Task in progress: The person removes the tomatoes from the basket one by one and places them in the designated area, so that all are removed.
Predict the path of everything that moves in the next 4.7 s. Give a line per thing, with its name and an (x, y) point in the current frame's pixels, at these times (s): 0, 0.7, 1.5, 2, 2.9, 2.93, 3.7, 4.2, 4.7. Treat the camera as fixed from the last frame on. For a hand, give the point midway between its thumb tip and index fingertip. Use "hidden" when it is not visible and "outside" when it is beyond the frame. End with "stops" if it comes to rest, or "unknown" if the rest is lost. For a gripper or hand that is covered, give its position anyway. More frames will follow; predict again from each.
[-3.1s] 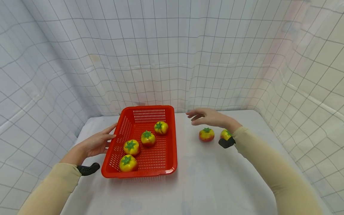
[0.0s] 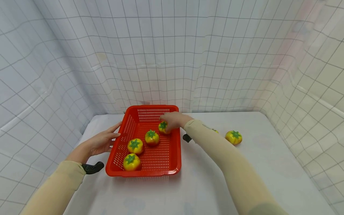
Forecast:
yellow-red toy tomato: (164, 128) (165, 128) (164, 127) (159, 125) (160, 126) (160, 126) (165, 125) (170, 124) (174, 123)
right hand: (157, 126) (157, 128) (157, 128) (153, 124) (153, 127) (153, 128) (158, 127) (163, 125) (167, 124)

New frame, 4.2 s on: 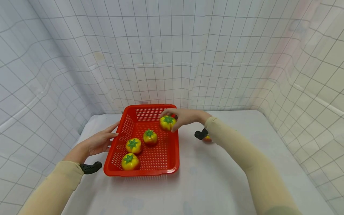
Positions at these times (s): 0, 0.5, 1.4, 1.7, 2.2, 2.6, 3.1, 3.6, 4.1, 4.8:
yellow-red toy tomato: (168, 123) (172, 122) (183, 121) (186, 122) (196, 120) (204, 120) (215, 120) (226, 121) (235, 123) (246, 125)
right hand: (161, 125) (165, 124) (177, 122) (180, 122) (190, 121) (198, 121) (209, 120) (219, 121) (228, 123) (240, 125)

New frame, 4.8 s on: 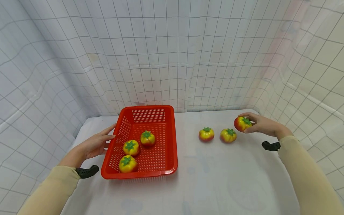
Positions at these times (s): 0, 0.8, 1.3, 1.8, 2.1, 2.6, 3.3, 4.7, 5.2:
yellow-red toy tomato: (242, 124) (249, 130) (248, 133) (248, 133) (248, 133) stops
right hand: (236, 124) (241, 130) (241, 132) (241, 133) (241, 133) (241, 133) (242, 133) (252, 121) (238, 117)

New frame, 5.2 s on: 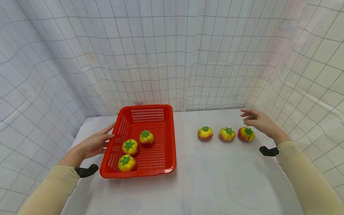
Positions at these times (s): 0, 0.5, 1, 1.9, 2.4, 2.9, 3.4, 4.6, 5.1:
right hand: (236, 116) (217, 118) (196, 118) (169, 118) (158, 120) (147, 123) (137, 123) (136, 130) (140, 133)

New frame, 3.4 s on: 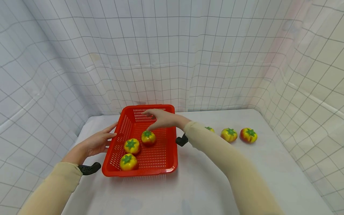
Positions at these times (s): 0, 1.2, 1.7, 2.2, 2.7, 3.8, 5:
yellow-red toy tomato: (148, 138) (148, 138) (148, 138) (149, 137) (149, 137) (149, 137) (154, 124)
right hand: (140, 123) (138, 129) (142, 133) (143, 135) (142, 135) (142, 138) (148, 125)

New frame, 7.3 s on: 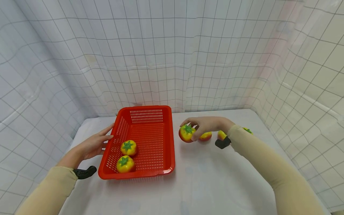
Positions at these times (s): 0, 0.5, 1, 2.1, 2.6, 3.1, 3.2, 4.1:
yellow-red toy tomato: (187, 133) (190, 137) (193, 143) (203, 152) (208, 153) stops
right hand: (182, 134) (185, 137) (188, 143) (197, 152) (202, 152) stops

